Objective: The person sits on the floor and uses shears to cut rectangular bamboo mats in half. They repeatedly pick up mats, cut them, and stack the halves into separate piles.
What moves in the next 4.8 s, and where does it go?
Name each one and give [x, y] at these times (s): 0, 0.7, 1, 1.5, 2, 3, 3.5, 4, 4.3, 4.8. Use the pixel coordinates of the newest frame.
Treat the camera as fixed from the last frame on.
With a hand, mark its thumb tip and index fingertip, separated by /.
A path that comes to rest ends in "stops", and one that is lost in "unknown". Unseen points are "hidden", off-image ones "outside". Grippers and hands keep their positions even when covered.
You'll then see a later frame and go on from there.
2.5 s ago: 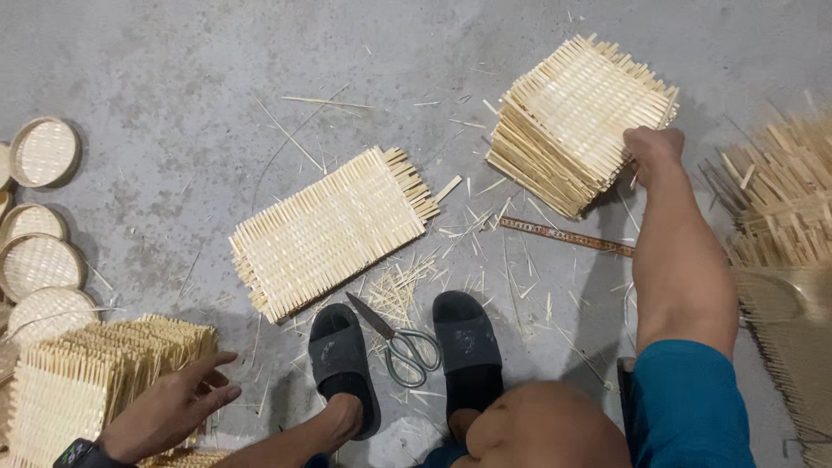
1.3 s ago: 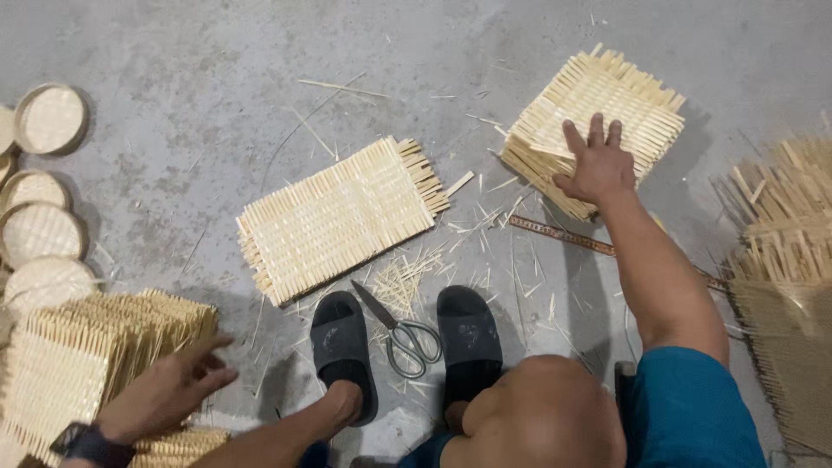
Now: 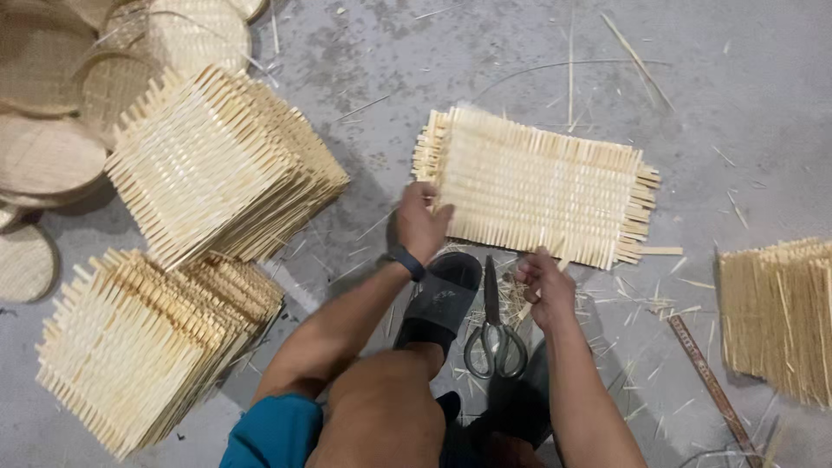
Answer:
flat bamboo measuring strip: hidden [590, 278] [580, 275] [578, 269] [581, 267] [576, 278] [605, 273] [616, 272] [611, 274] [580, 275]
rectangular woven bamboo mat: [539, 189] [558, 188] [547, 193] [545, 188] [542, 189] [551, 187] [591, 186] [597, 184] [581, 194] [565, 209]
left hand: [451, 205]/[434, 189] [451, 206]/[435, 197] [444, 203]/[424, 182] [453, 201]/[427, 181] [454, 203]/[437, 178] [473, 207]/[456, 190] [463, 222]/[457, 190] [471, 215]/[457, 188] [479, 225]/[464, 195] [463, 212]/[447, 205]
right hand: [542, 250]/[530, 260] [571, 251]/[581, 256] [557, 249]/[566, 253] [555, 247]/[567, 249] [553, 246]/[562, 249] [563, 247]/[568, 258] [593, 239]/[591, 242] [603, 241]/[597, 245] [593, 248]/[596, 242] [567, 244]/[569, 241]

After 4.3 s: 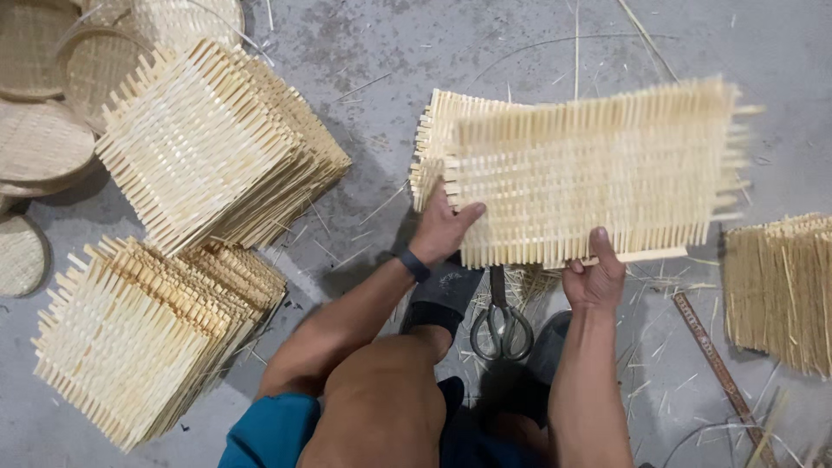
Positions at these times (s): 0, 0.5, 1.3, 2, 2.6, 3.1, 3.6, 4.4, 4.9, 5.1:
flat bamboo measuring strip: [616, 257] [585, 259] [527, 244] [590, 260] [608, 267] [508, 294] [469, 216] [457, 205] [456, 206] [472, 205]
rectangular woven bamboo mat: [588, 175] [569, 191] [546, 170] [608, 164] [637, 172] [528, 181] [526, 175] [532, 173] [527, 174] [522, 174]
left hand: [484, 208]/[469, 176] [467, 193]/[450, 186] [453, 176]/[433, 160] [466, 196]/[443, 140] [509, 230]/[529, 208] [439, 212]/[438, 195] [435, 220]/[435, 193] [437, 214]/[440, 200] [444, 207]/[444, 199] [441, 192]/[438, 183]
right hand: [598, 232]/[601, 225] [571, 227]/[573, 223] [545, 209]/[541, 211] [595, 233]/[588, 229] [607, 236]/[598, 230] [536, 244]/[525, 251] [482, 221]/[486, 207] [472, 212]/[470, 202] [475, 212]/[477, 204] [496, 278]/[511, 285]

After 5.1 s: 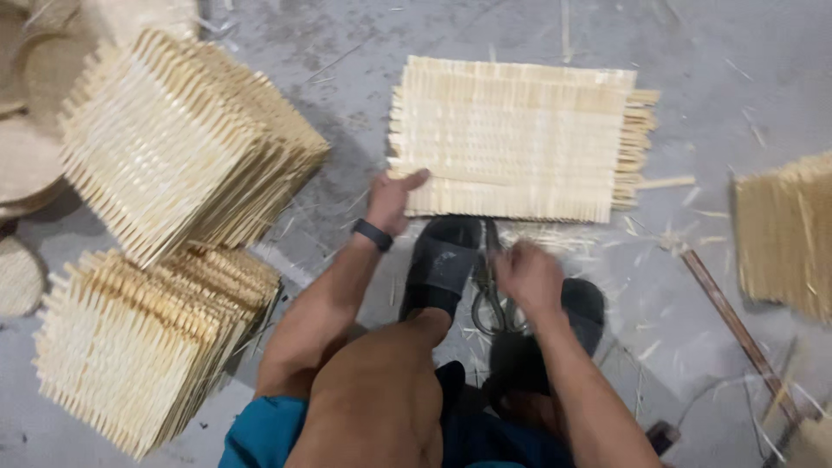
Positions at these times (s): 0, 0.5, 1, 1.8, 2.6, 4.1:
large metal shears: [494, 286] [505, 281] [510, 282] [498, 236] [498, 246] [506, 196]
flat bamboo measuring strip: [465, 179] [451, 150] [447, 148] [440, 141] stops
rectangular woven bamboo mat: [512, 140] [507, 127] [509, 125] [518, 125] [505, 120] [510, 127]
left hand: [426, 172]/[424, 162] [416, 142]/[419, 133] [411, 142]/[415, 135] [399, 155]/[417, 147] [456, 162]/[461, 157] [461, 167]/[462, 163]
right hand: [496, 256]/[512, 261] [497, 314]/[516, 300] [498, 286]/[485, 299] [471, 250]/[474, 268] [480, 239]/[476, 262] [481, 209]/[482, 223]

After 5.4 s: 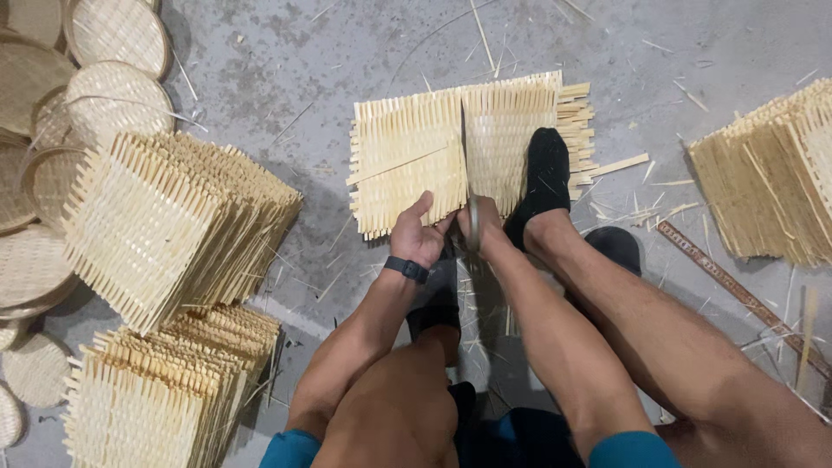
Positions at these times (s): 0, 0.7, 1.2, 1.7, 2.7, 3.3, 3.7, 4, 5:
large metal shears: [469, 185] [466, 171] [473, 168] [488, 298] [493, 306] stops
flat bamboo measuring strip: [399, 164] [399, 164] [399, 164] [399, 164] [399, 164] [399, 164] [399, 164] [399, 164] [351, 104]
rectangular woven bamboo mat: [460, 151] [463, 149] [467, 150] [516, 165] hidden [518, 146] [601, 145] outside hidden
square woven bamboo mat half: hidden hidden hidden [403, 177] [537, 146] [512, 150] [581, 148] outside hidden
left hand: [427, 194]/[427, 186] [425, 194]/[423, 185] [427, 195]/[426, 183] [417, 225]/[424, 212] [427, 98]/[420, 114] [479, 164]/[463, 156] [527, 194]/[513, 168] [579, 210]/[568, 177] [325, 140]/[323, 123]
right hand: [463, 205]/[462, 213] [459, 193]/[462, 204] [460, 175]/[457, 190] [488, 326]/[506, 311] [553, 191]/[558, 184] [528, 187]/[538, 191] [605, 224]/[601, 201] outside [753, 282]/[781, 279]

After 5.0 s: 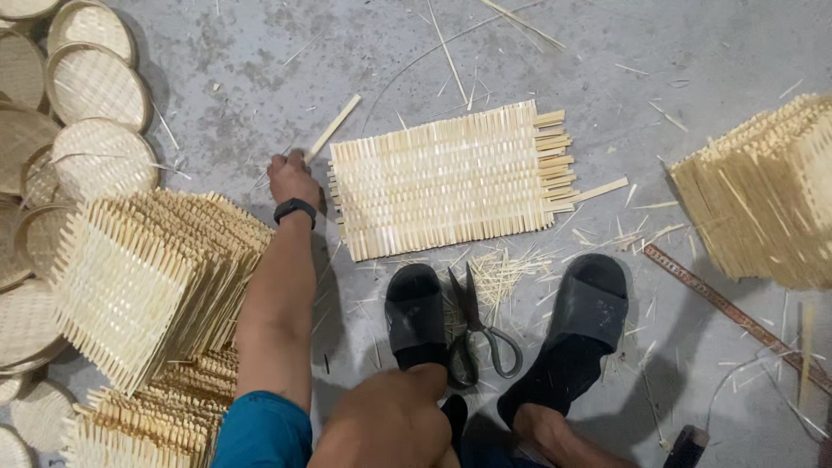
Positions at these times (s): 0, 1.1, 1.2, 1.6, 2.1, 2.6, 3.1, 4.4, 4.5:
flat bamboo measuring strip: [330, 130] [506, 251] [494, 259] [492, 274] [542, 276] [506, 270] hidden [424, 240] [420, 231]
rectangular woven bamboo mat: [445, 179] [460, 179] [457, 178] [454, 184] [515, 180] [483, 175] [476, 177] [458, 195] [462, 193]
left hand: [304, 170]/[301, 153] [375, 236]/[358, 225] [377, 239]/[359, 227] [365, 241]/[337, 230] [390, 276]/[380, 246] [384, 233]/[363, 226] [388, 233]/[379, 223] [375, 238]/[371, 222] [373, 237]/[373, 222]
right hand: [739, 306]/[768, 302] [490, 257]/[496, 269] [487, 256]/[489, 266] [482, 247]/[483, 252] [546, 246]/[533, 258] [514, 224]/[514, 227] [508, 224]/[507, 235] [449, 238]/[448, 225] [436, 235]/[436, 224]

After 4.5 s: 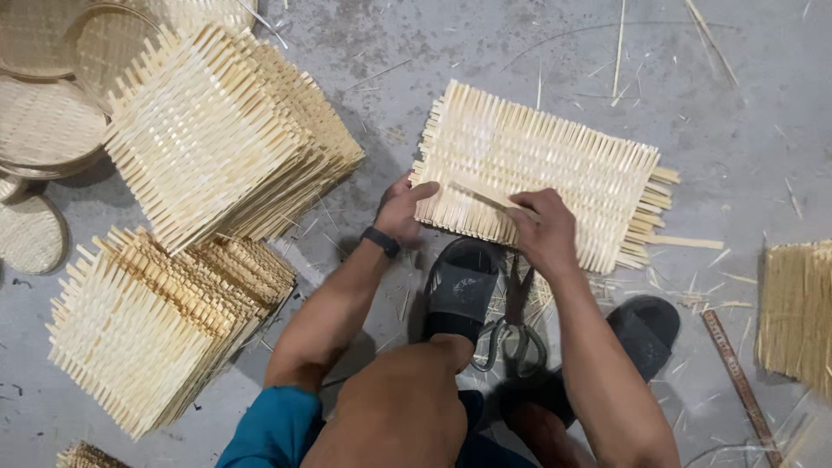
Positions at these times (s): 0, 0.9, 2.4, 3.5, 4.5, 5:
flat bamboo measuring strip: [494, 198] [656, 271] [623, 280] [543, 253] [655, 223] [620, 227]
rectangular woven bamboo mat: [536, 173] [588, 144] [592, 179] [531, 172] [527, 171] [513, 177]
rectangular woven bamboo mat: [466, 149] [466, 149] [430, 169] hidden hidden hidden
left hand: [433, 185]/[435, 169] [452, 178]/[457, 141] [434, 186]/[408, 170] [435, 180]/[428, 158] [420, 180]/[413, 161] [418, 181]/[409, 161]
right hand: [511, 207]/[515, 196] [623, 302]/[600, 243] [589, 243]/[584, 234] [524, 222]/[520, 232] [621, 222]/[618, 236] [590, 241]/[587, 248]

